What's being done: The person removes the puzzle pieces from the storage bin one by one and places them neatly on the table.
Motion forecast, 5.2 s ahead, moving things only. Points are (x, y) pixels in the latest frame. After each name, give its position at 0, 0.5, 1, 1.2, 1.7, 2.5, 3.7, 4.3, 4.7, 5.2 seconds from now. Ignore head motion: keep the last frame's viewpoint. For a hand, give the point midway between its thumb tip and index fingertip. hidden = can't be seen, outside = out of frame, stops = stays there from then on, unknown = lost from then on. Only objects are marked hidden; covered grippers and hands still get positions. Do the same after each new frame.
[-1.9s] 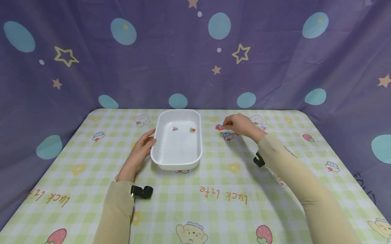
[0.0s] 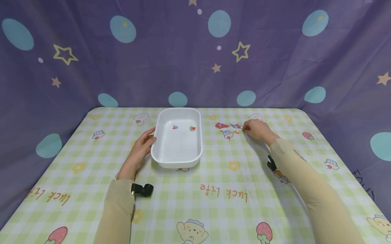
red and green puzzle piece: (192, 129) (192, 129) (192, 129) (192, 129) hidden hidden (195, 120) (216, 117) (232, 119) (247, 126)
right hand: (239, 131) (233, 128) (214, 120) (206, 117) (186, 124) (185, 125) (189, 122) (209, 119) (226, 121) (241, 127)

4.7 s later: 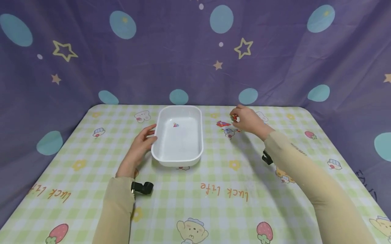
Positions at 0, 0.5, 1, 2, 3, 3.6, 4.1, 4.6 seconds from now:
red and green puzzle piece: (234, 118) (249, 124) (256, 130) hidden (255, 131) stops
right hand: (228, 119) (243, 126) (250, 130) (240, 125) (189, 115) (171, 125) (170, 130) (176, 130)

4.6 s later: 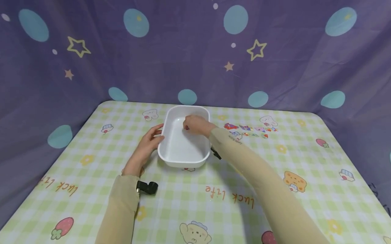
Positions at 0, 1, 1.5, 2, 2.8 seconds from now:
pink and blue puzzle piece: (186, 127) (189, 131) (190, 129) (203, 124) (239, 124)
right hand: (183, 130) (187, 133) (185, 131) (197, 126) (231, 125)

